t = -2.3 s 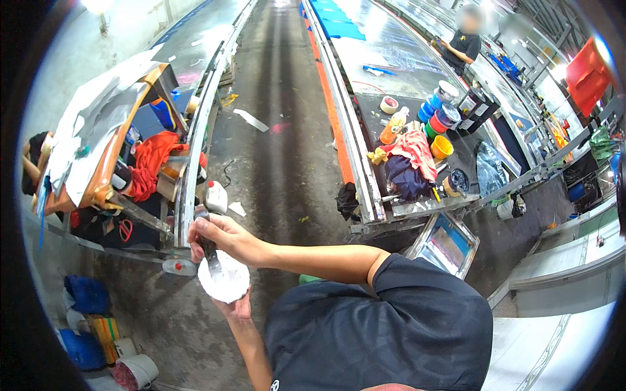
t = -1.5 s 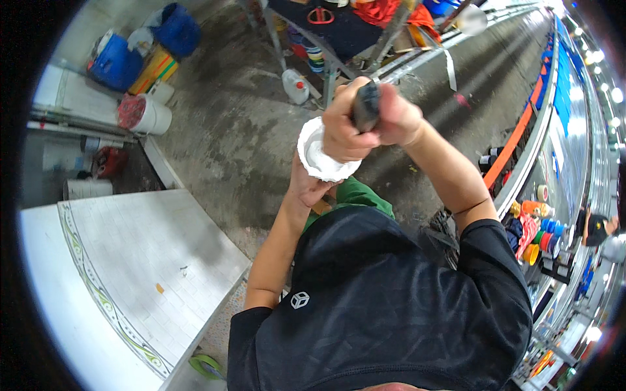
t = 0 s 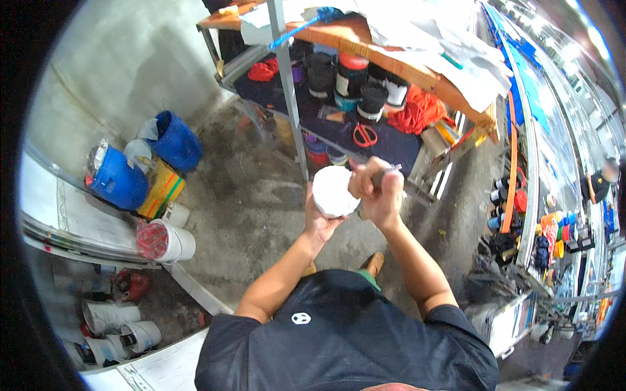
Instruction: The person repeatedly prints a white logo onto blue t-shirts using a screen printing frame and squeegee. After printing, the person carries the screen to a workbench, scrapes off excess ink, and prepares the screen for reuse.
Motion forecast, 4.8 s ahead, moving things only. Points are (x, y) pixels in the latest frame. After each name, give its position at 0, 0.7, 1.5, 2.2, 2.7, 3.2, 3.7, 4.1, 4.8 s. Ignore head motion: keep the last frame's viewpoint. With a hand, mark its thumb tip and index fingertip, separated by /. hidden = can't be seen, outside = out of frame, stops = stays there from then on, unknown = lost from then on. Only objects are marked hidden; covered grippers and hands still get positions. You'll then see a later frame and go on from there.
white plastic ink tub: (335, 192) (329, 195) (310, 191) (333, 200) (318, 192) (317, 188) (328, 197) (311, 192) (312, 186)
long metal spatula with dark handle: (377, 181) (347, 155) (319, 189) (316, 175) (314, 193) (329, 186) (326, 179) (325, 187) (319, 199)
left hand: (312, 182)/(336, 177) (299, 184)/(327, 180) (285, 182)/(312, 177) (303, 187)/(331, 187) (291, 176)/(319, 175) (288, 180)/(318, 178) (298, 183)/(331, 185) (281, 182)/(311, 181) (279, 175)/(313, 175)
right hand: (397, 175)/(369, 189) (371, 143)/(341, 160) (324, 184)/(319, 196) (360, 142)/(335, 161) (348, 160)/(328, 182) (383, 154)/(353, 166) (377, 134)/(345, 156) (372, 142)/(346, 163) (378, 166)/(346, 182)

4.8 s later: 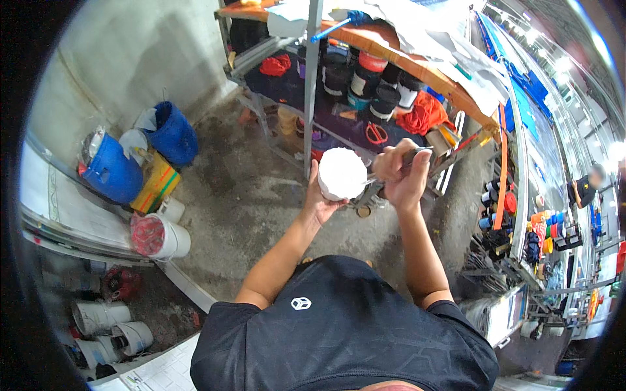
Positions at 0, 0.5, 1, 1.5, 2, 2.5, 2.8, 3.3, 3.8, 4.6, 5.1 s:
white plastic ink tub: (342, 174) (342, 176) (346, 181) (329, 169) (335, 192) (346, 184) (353, 183) (327, 171) (314, 166) (309, 156) (314, 158)
long metal spatula with dark handle: (378, 178) (383, 168) (362, 152) (363, 169) (363, 155) (391, 161) (403, 170) (370, 185) (357, 188) (376, 198) (370, 193)
left hand: (312, 162)/(343, 164) (314, 163)/(344, 163) (317, 167)/(343, 168) (297, 157)/(329, 153) (313, 169)/(342, 168) (329, 174)/(354, 177) (334, 171)/(357, 170) (299, 158)/(320, 157) (287, 158)/(310, 155) (281, 151)/(306, 147) (287, 155)/(316, 153)
right hand: (434, 150)/(399, 164) (434, 148)/(400, 155) (411, 125)/(383, 139) (415, 141)/(385, 152) (376, 151)/(352, 175) (426, 123)/(399, 145) (455, 166)/(422, 166) (407, 194)/(399, 191) (401, 214)/(384, 192) (417, 217)/(406, 229) (400, 219)/(397, 219)

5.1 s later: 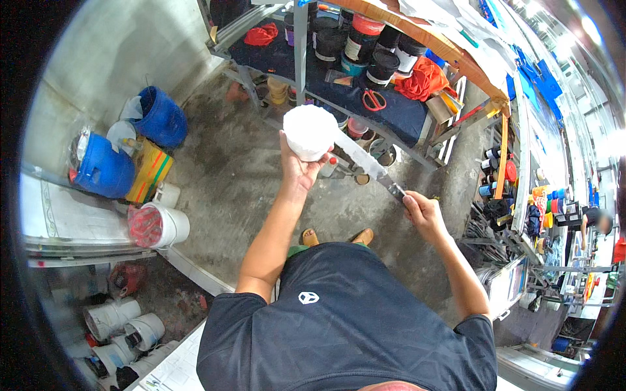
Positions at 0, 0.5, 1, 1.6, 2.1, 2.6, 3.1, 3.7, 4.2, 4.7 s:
white plastic ink tub: (310, 133) (306, 126) (314, 143) (319, 135) (349, 167) (351, 170) (366, 184) (462, 236) (512, 307) (517, 317)
long metal spatula with dark handle: (373, 169) (349, 148) (372, 123) (377, 137) (386, 143) (390, 163) (404, 188) (491, 272) (511, 334) (537, 344)
left hand: (280, 132)/(312, 127) (274, 139)/(291, 123) (274, 130)/(301, 119) (275, 131)/(302, 110) (328, 153)/(353, 157) (324, 153)/(347, 156) (344, 161)/(362, 169) (463, 213)/(467, 220) (526, 294)/(523, 295) (530, 305)/(523, 312)
right hand: (406, 198)/(402, 197) (385, 193)/(363, 195) (421, 141)/(426, 130) (408, 139)/(436, 152) (414, 141)/(417, 132) (409, 169)/(431, 171) (419, 204)/(435, 207) (492, 293)/(497, 297) (508, 350)/(497, 357) (535, 351)/(536, 352)

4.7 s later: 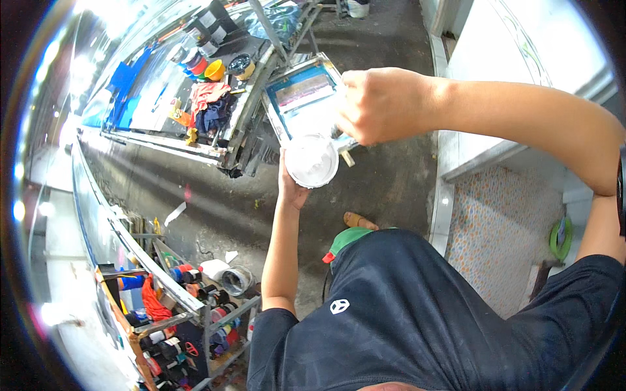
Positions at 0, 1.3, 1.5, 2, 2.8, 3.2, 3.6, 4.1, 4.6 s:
white plastic ink tub: (311, 160) (268, 89) (253, 91) (268, 179) (278, 87) (250, 54) (238, 11) (240, 126) (258, 180)
long metal spatula with dark handle: (335, 133) (310, 94) (324, 102) (339, 139) (319, 54) (303, 6) (293, 17) (330, 89) (344, 127)
left hand: (280, 149)/(305, 141) (230, 79)/(245, 72) (222, 97)/(228, 90) (247, 198)/(251, 182) (253, 76)/(267, 75) (222, 43)/(235, 43) (201, 4)/outside (222, 142)/(222, 124) (241, 199)/(245, 179)
right hand: (360, 120)/(364, 114) (346, 85)/(344, 88) (349, 95)/(349, 107) (355, 130)/(350, 127) (345, 49)/(342, 44) (336, 10)/(330, 3) (333, 19)/(325, 18) (367, 86)/(360, 86) (368, 119)/(359, 118)

